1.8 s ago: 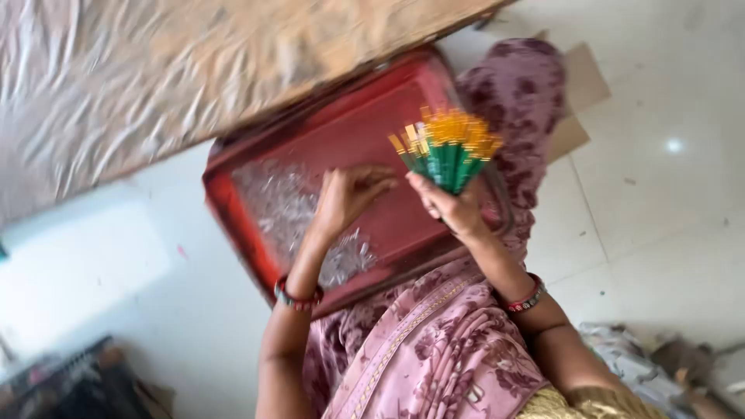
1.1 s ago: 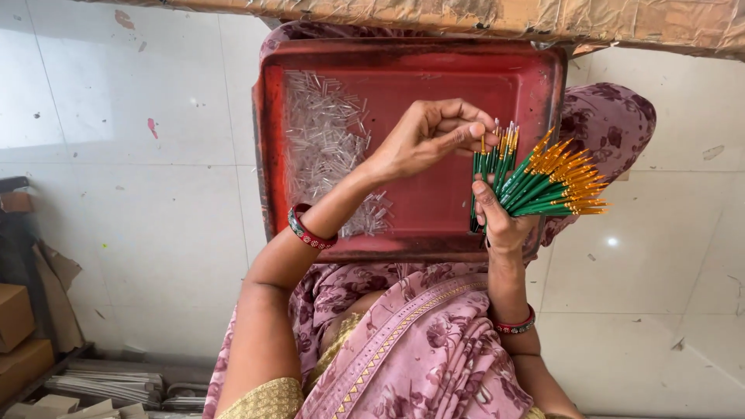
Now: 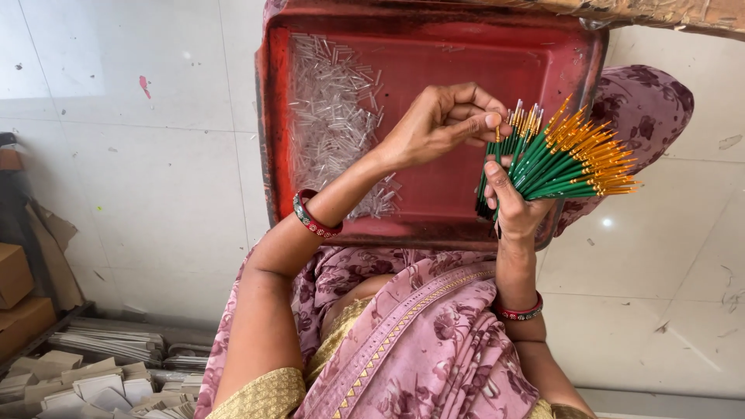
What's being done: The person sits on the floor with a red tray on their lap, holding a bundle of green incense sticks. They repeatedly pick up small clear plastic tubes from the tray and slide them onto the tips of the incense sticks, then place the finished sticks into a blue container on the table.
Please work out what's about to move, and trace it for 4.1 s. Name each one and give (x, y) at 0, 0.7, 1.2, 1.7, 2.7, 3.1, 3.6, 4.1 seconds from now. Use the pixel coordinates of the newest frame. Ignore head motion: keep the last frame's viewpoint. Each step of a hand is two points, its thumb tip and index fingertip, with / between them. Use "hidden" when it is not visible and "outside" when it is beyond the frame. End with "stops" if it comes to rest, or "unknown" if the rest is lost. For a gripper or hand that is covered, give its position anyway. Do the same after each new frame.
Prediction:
bundle of green sticks with gold tips: (559, 165) (575, 149) (557, 165) (535, 163) (559, 136) (554, 143) (552, 167) (569, 144)
green stick with gold tip: hidden (517, 149) (498, 163) hidden hidden hidden hidden hidden
green stick with gold tip: hidden hidden hidden hidden hidden (503, 123) (494, 150) (473, 155)
left hand: (490, 113)/(503, 112) (489, 112)/(492, 100) (493, 118)/(503, 115) (490, 142)/(500, 111) (382, 92)/(382, 89) (464, 110)/(471, 72) (479, 78)/(498, 72) (467, 108)/(463, 92)
right hand: (494, 164)/(505, 159) (513, 156)/(513, 151) (493, 166)/(496, 160) (493, 171)/(496, 171) (512, 146)/(510, 157) (502, 150)/(499, 147) (488, 173)/(497, 165) (525, 143)/(523, 143)

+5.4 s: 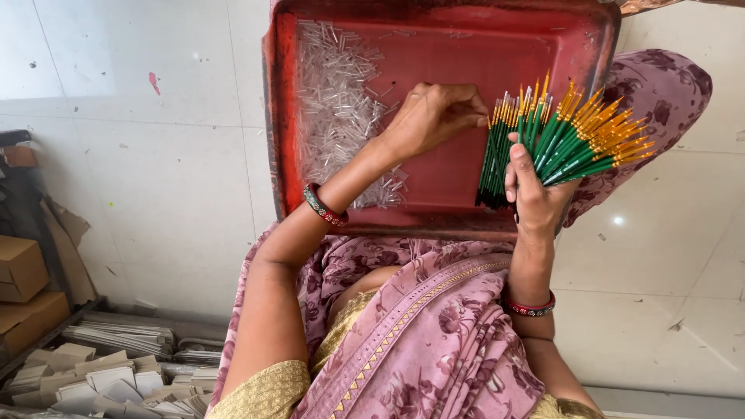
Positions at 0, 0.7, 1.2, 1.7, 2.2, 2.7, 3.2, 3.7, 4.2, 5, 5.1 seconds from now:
bundle of green sticks with gold tips: (573, 145) (555, 160) (511, 139) (470, 138) (552, 142) (556, 139) (554, 166) (512, 155) (565, 157) (516, 140) (517, 145)
green stick with gold tip: hidden hidden hidden hidden hidden (507, 131) (493, 153) (472, 159) hidden hidden hidden
green stick with gold tip: hidden hidden hidden hidden hidden hidden hidden hidden (502, 145) (489, 139) (465, 159)
left hand: (482, 117)/(479, 109) (492, 104)/(493, 108) (381, 118)/(376, 119) (385, 159)/(389, 159) (390, 141)/(387, 142) (434, 126)/(438, 119) (480, 84)/(502, 77) (480, 107)/(480, 82) (490, 88)/(511, 84) (481, 102)/(488, 71) (480, 113)/(487, 77)
right hand: (520, 144)/(523, 139) (492, 164)/(503, 156) (504, 142)/(518, 161) (464, 150)/(477, 153) (511, 146)/(505, 147) (509, 152)/(512, 143) (487, 169)/(492, 162) (494, 151)/(501, 153) (496, 166)/(506, 155) (505, 146)/(515, 146) (501, 145)/(507, 148)

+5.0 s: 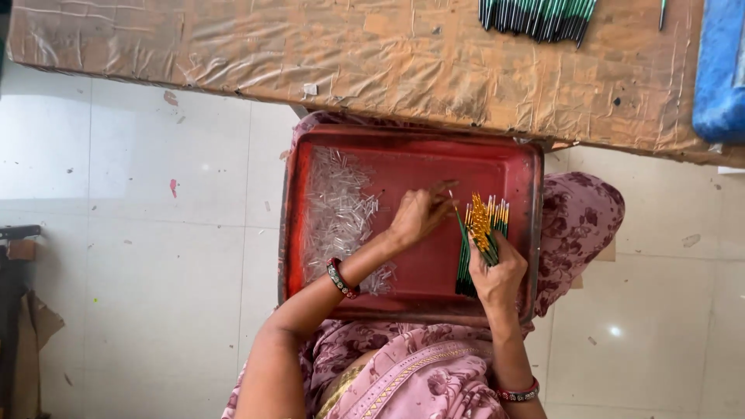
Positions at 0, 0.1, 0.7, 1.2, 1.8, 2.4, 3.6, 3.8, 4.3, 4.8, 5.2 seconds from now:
bundle of green sticks with gold tips: (482, 230) (483, 235) (467, 240) (452, 235) (496, 227) (511, 227) (514, 255) (508, 256) (527, 234) (524, 250) (494, 228)
green stick with gold tip: (462, 230) (445, 247) hidden hidden hidden hidden hidden hidden hidden hidden hidden
green stick with gold tip: hidden hidden hidden hidden hidden (481, 209) (462, 233) (459, 233) (466, 248) hidden hidden
green stick with gold tip: hidden hidden hidden hidden hidden hidden (473, 233) (473, 230) (482, 221) (469, 234) (450, 231)
left hand: (452, 202)/(456, 181) (454, 210)/(456, 185) (440, 214)/(443, 195) (331, 213)/(342, 193) (347, 186)/(348, 186) (348, 179)/(351, 180) (440, 179)/(457, 177) (452, 193)/(459, 190) (453, 209)/(455, 201) (450, 186)/(465, 184) (447, 199)/(447, 180)
right hand: (474, 235)/(482, 236) (470, 234)/(476, 237) (439, 249)/(432, 249) (437, 249)/(432, 241) (480, 241)/(477, 232) (479, 230)/(475, 222) (461, 257)/(474, 253) (461, 252)/(473, 250) (489, 237)/(486, 236) (473, 252)/(481, 248) (472, 230)/(483, 226)

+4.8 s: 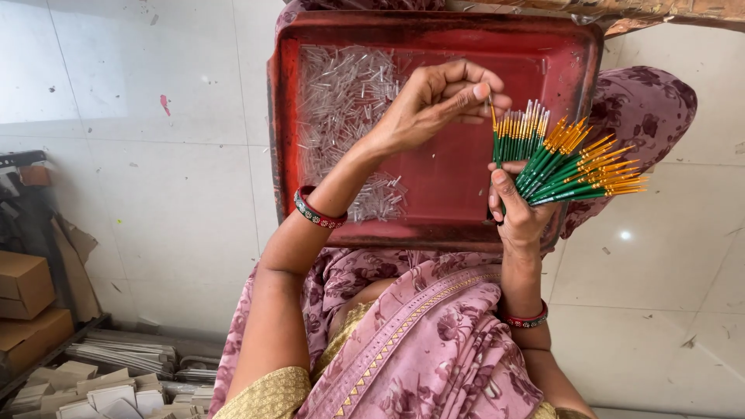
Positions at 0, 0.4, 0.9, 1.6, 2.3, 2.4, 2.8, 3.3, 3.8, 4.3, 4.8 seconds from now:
bundle of green sticks with gold tips: (563, 170) (530, 143) (552, 164) (497, 158) (514, 157) (488, 165) (520, 152) (538, 153) (541, 175) (530, 172) (551, 157)
green stick with gold tip: (497, 151) (472, 148) hidden hidden hidden hidden hidden hidden hidden hidden hidden
green stick with gold tip: hidden hidden hidden hidden hidden hidden hidden (489, 138) (485, 155) (482, 150) hidden
left hand: (477, 88)/(497, 84) (470, 107)/(472, 80) (481, 95)/(495, 90) (468, 103)/(454, 101) (388, 80)/(391, 84) (390, 84)/(390, 87) (368, 73)/(373, 75) (449, 121)/(460, 108) (468, 97)/(485, 92) (477, 104)/(484, 98) (476, 111)/(488, 103)
right hand: (499, 173)/(509, 167) (502, 146)/(515, 140) (494, 171)/(500, 162) (488, 159)/(491, 156) (478, 171)/(472, 172) (456, 182)/(450, 185) (483, 165)/(479, 162) (491, 162)/(492, 157) (483, 180)/(492, 176) (479, 170)/(485, 168) (497, 165)/(507, 160)

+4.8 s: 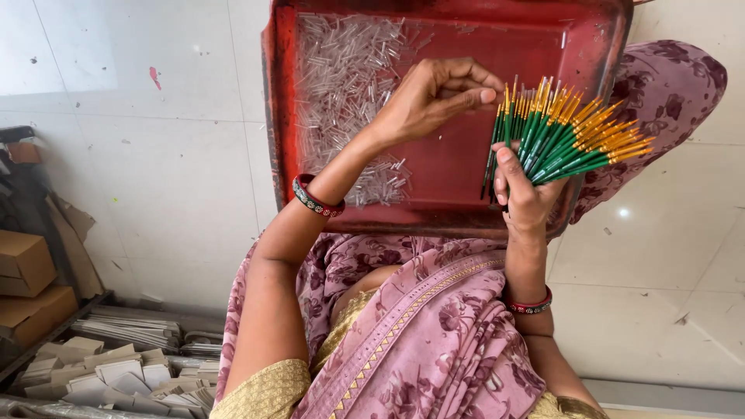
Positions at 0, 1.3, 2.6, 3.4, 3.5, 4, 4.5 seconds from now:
bundle of green sticks with gold tips: (562, 142) (557, 156) (524, 124) (473, 147) (471, 139) (502, 135) (519, 163)
green stick with gold tip: hidden hidden hidden hidden hidden (462, 114) (448, 148)
left hand: (486, 93)/(498, 84) (486, 79)/(503, 74) (474, 108)/(478, 94) outside outside (356, 98)/(360, 91) (411, 86)/(432, 83)
right hand: (506, 150)/(516, 145) (495, 163)/(505, 154) (519, 142)/(522, 124) (447, 164)/(438, 168) (441, 159)/(433, 164) (460, 143)/(458, 132) (456, 171)/(465, 163)

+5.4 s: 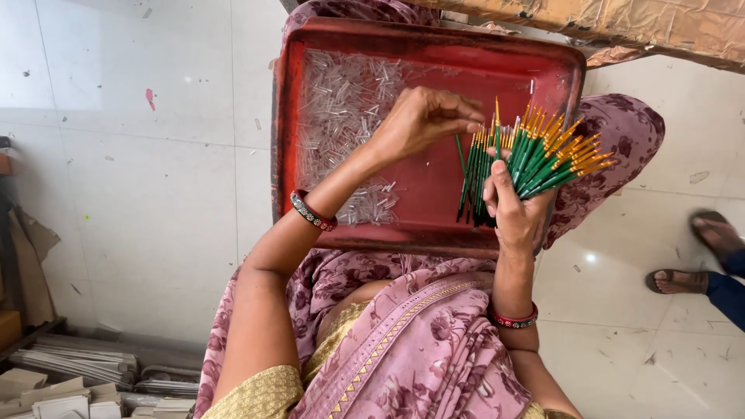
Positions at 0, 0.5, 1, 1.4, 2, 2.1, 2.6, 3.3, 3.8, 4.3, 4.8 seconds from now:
bundle of green sticks with gold tips: (547, 161) (546, 175) (536, 158) (541, 172) (529, 157) (541, 160) (544, 171) (548, 168) (548, 177) (512, 168) (475, 191)
green stick with gold tip: (498, 142) (490, 159) hidden hidden hidden hidden hidden hidden hidden hidden hidden
green stick with gold tip: hidden hidden (493, 136) (482, 156) (449, 174) (450, 178) (450, 178) hidden hidden hidden hidden
left hand: (469, 123)/(473, 111) (480, 108)/(496, 107) (464, 124)/(474, 109) (476, 95)/(493, 91) (464, 123)/(461, 103) (470, 128)/(468, 116) (478, 102)/(495, 99) (478, 127)/(484, 121) (483, 118)/(497, 119) (439, 102)/(439, 95) (406, 82)/(410, 74)
right hand: (498, 162)/(506, 149) (487, 177)/(490, 173) (496, 156)/(495, 147) (484, 176)/(485, 170) (493, 150)/(503, 141) (496, 155)/(495, 145) (485, 172)/(488, 164) (499, 171)/(508, 157) (487, 179)/(494, 168) (500, 165)/(511, 161) (454, 200)/(445, 206)

